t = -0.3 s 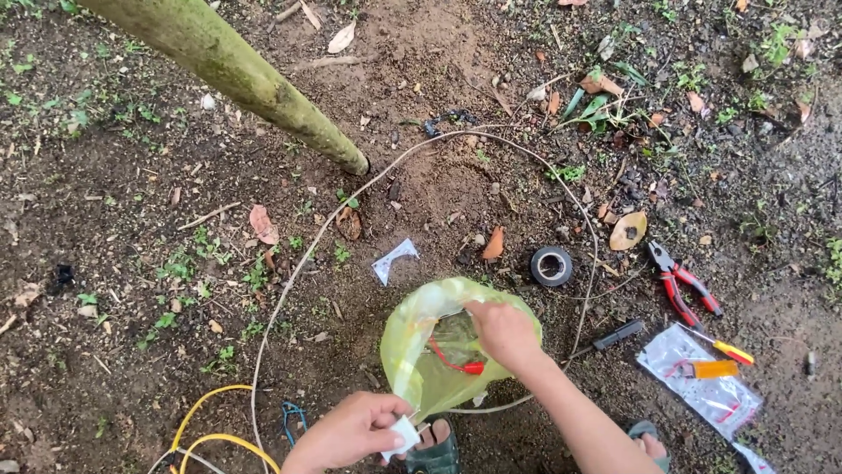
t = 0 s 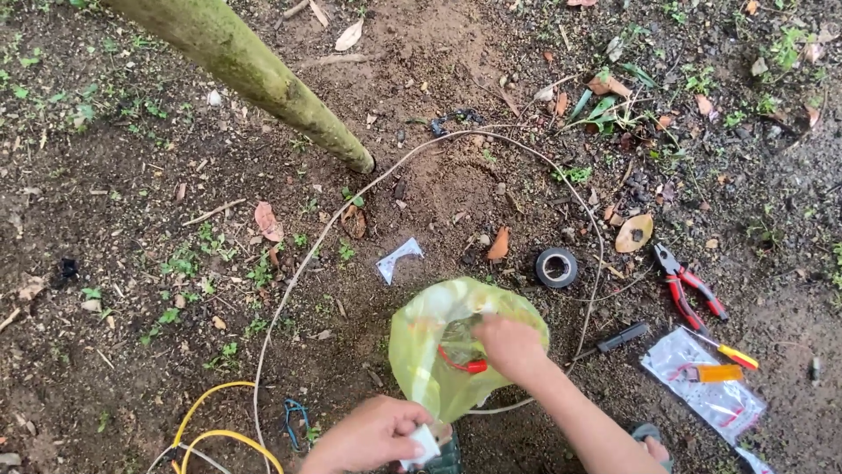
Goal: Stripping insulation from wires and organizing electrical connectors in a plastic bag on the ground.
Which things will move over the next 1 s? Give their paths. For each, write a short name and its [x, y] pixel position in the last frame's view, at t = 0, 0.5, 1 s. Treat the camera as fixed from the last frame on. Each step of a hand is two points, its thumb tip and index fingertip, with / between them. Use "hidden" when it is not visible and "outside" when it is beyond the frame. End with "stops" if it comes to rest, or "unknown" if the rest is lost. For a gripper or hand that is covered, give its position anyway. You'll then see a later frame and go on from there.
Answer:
yellow-green plastic bag: [459, 344] [467, 360] [469, 363]
white plug adapter: [421, 446] [435, 459] [437, 462]
left hand: [418, 453]/[434, 437] [421, 465]/[437, 448] [420, 468]/[438, 457]
right hand: [505, 336]/[485, 336] [524, 369]/[506, 349] [517, 369]/[527, 377]

